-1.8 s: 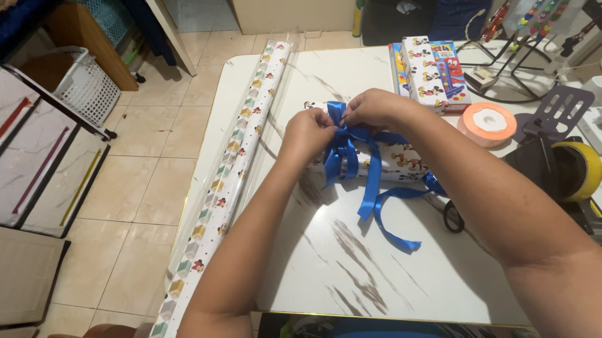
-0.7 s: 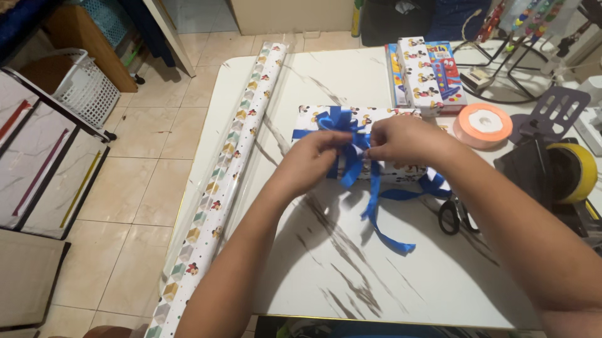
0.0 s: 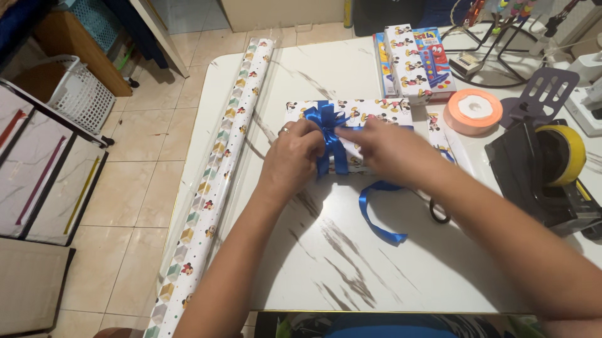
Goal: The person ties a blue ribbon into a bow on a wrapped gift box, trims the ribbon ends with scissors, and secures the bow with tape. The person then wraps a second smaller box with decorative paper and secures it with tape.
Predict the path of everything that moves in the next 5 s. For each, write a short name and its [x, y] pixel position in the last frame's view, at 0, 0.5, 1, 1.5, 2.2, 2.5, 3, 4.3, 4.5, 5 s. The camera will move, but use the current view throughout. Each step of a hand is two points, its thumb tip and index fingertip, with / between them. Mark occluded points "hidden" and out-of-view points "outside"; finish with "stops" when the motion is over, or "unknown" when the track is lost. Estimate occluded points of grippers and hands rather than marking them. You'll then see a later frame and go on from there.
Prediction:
black-handled scissors: [438, 207] [438, 207] [452, 191] [455, 183] [374, 206] [353, 199] stops
left hand: [313, 149]/[316, 153] [323, 157]/[309, 167] [340, 171]/[330, 179] [321, 166]/[318, 157] [319, 178]/[319, 146] [318, 179]/[319, 147] [319, 181]/[318, 148] [322, 186]/[324, 151] stops
right hand: [365, 155]/[348, 148] [436, 128]/[417, 121] [449, 214]/[459, 178] [455, 204]/[461, 178] [382, 222]/[370, 206] [359, 209]/[350, 198] stops

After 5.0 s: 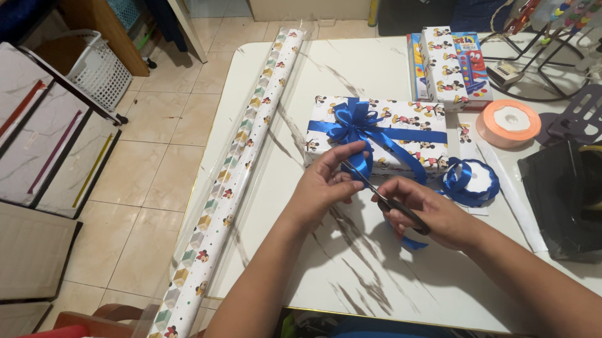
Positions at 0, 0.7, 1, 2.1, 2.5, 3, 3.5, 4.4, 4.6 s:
black-handled scissors: [386, 200] [381, 195] [378, 195] [462, 157] [475, 162] [449, 177] [425, 194] [419, 192] [418, 192]
left hand: [361, 187]/[362, 145] [364, 191]/[367, 149] [367, 195]/[370, 153] [337, 195]/[337, 188] [372, 186]/[355, 180] [393, 163]/[387, 165] [399, 154]/[397, 151] stops
right hand: [390, 214]/[379, 200] [385, 211]/[376, 198] [382, 209]/[373, 197] [468, 170]/[448, 155] [466, 170]/[459, 154] [447, 191]/[434, 175] [422, 206]/[409, 196] [416, 205]/[406, 196] [415, 205]/[405, 199]

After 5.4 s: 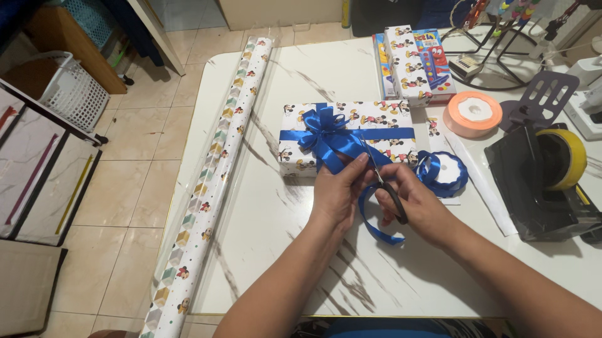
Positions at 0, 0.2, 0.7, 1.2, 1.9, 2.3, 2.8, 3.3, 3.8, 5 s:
blue satin ribbon bow: [323, 131] [323, 129] [323, 130] [323, 131] [327, 129] [337, 133] [327, 133] stops
black-handled scissors: [382, 183] [383, 185] [385, 183] [384, 182] [426, 204] [419, 156] [364, 120] [359, 125] [356, 128] [354, 127]
left hand: [363, 155]/[362, 151] [365, 158]/[361, 155] [370, 163]/[363, 160] [369, 164]/[363, 161] [306, 159]/[296, 138] [335, 123]/[329, 118] [325, 128]/[323, 122] [328, 128]/[324, 124] stops
right hand: [379, 192]/[374, 179] [380, 195]/[382, 171] [380, 195]/[385, 157] [379, 193]/[382, 158] [424, 215]/[406, 189] [409, 181]/[403, 157] [363, 148]/[361, 120] [367, 144]/[359, 125] [365, 146]/[356, 131] [350, 155]/[359, 135]

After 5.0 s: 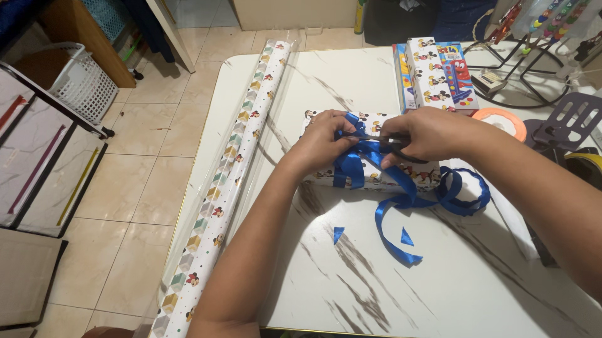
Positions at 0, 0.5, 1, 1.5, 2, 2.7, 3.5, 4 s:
blue satin ribbon bow: [352, 145] [354, 145] [354, 145] [353, 146] [351, 147] [352, 143] [367, 140] [359, 141]
black-handled scissors: [384, 141] [382, 142] [380, 140] [380, 138] [383, 136] [443, 119] [472, 155] [474, 150]
left hand: [355, 142]/[351, 135] [356, 143]/[352, 138] [357, 145]/[352, 138] [357, 145]/[349, 138] [360, 130]/[355, 125] [345, 204]/[349, 199] [419, 160]/[419, 156] [431, 159]/[413, 157]
right hand: [379, 170]/[388, 149] [379, 170]/[388, 148] [376, 169]/[386, 148] [375, 167]/[382, 144] [373, 166]/[382, 142] [432, 148]/[448, 130] [451, 171]/[447, 148] [449, 162]/[451, 134]

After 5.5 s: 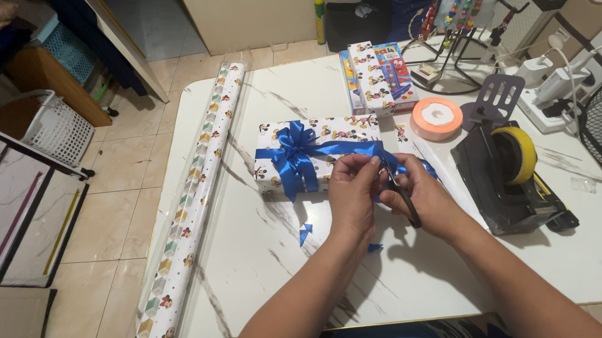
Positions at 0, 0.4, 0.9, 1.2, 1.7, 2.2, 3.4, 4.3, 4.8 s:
gift box wrapped in Mickey Mouse paper: [319, 153] [319, 153] [319, 153] [319, 153] [319, 153] [319, 153] [302, 75] [341, 81] [350, 77]
blue satin ribbon bow: [295, 149] [296, 149] [295, 148] [296, 148] [295, 150] [297, 149] [290, 57] [346, 52] [347, 50]
black-handled scissors: [394, 186] [395, 187] [395, 184] [394, 185] [393, 183] [382, 243] [384, 233] stops
left hand: [375, 159]/[366, 160] [375, 161]/[364, 164] [379, 166]/[368, 166] [376, 167]/[364, 167] [371, 170]/[361, 168] [245, 157]/[248, 148] [213, 25]/[208, 6] [350, 95]/[337, 48] [282, 92]/[226, 34]
right hand: [383, 197]/[385, 164] [385, 199]/[383, 161] [385, 199]/[386, 157] [383, 198]/[388, 160] [381, 196]/[382, 165] [388, 254]/[359, 206] [363, 122]/[363, 84] [365, 133]/[360, 103] [374, 126]/[364, 107]

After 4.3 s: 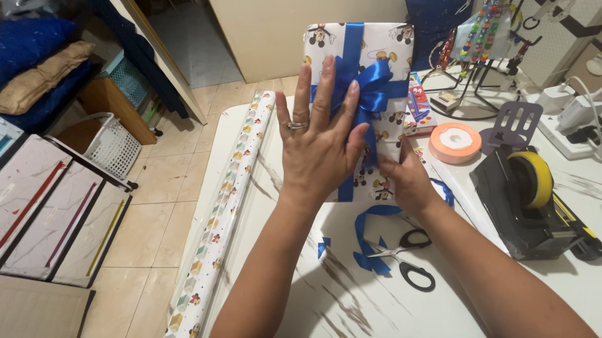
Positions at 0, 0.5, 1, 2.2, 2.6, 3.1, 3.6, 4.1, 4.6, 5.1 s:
gift box wrapped in Mickey Mouse paper: [357, 111] [366, 107] [366, 108] [373, 105] [378, 106] [353, 123] [345, 139] [332, 177] [334, 190] [334, 189]
blue satin ribbon bow: [362, 86] [364, 84] [366, 85] [374, 78] [373, 79] [352, 103] [336, 120] [310, 152] [312, 158] [316, 160]
left hand: [363, 124]/[352, 85] [303, 121]/[261, 76] [324, 119]/[313, 93] [322, 120]/[318, 108] [339, 129]/[337, 110] [328, 96]/[343, 81] [342, 98]/[331, 93] [309, 134]/[304, 131] [308, 146]/[302, 145] [307, 157]/[306, 151]
right hand: [378, 158]/[376, 130] [388, 151]/[379, 134] [387, 156]/[375, 140] [388, 151]/[380, 133] [385, 153]/[384, 133] [373, 165]/[370, 136] [361, 174]/[364, 138] [349, 180]/[347, 175] [324, 150]/[326, 145] [325, 152]/[324, 145]

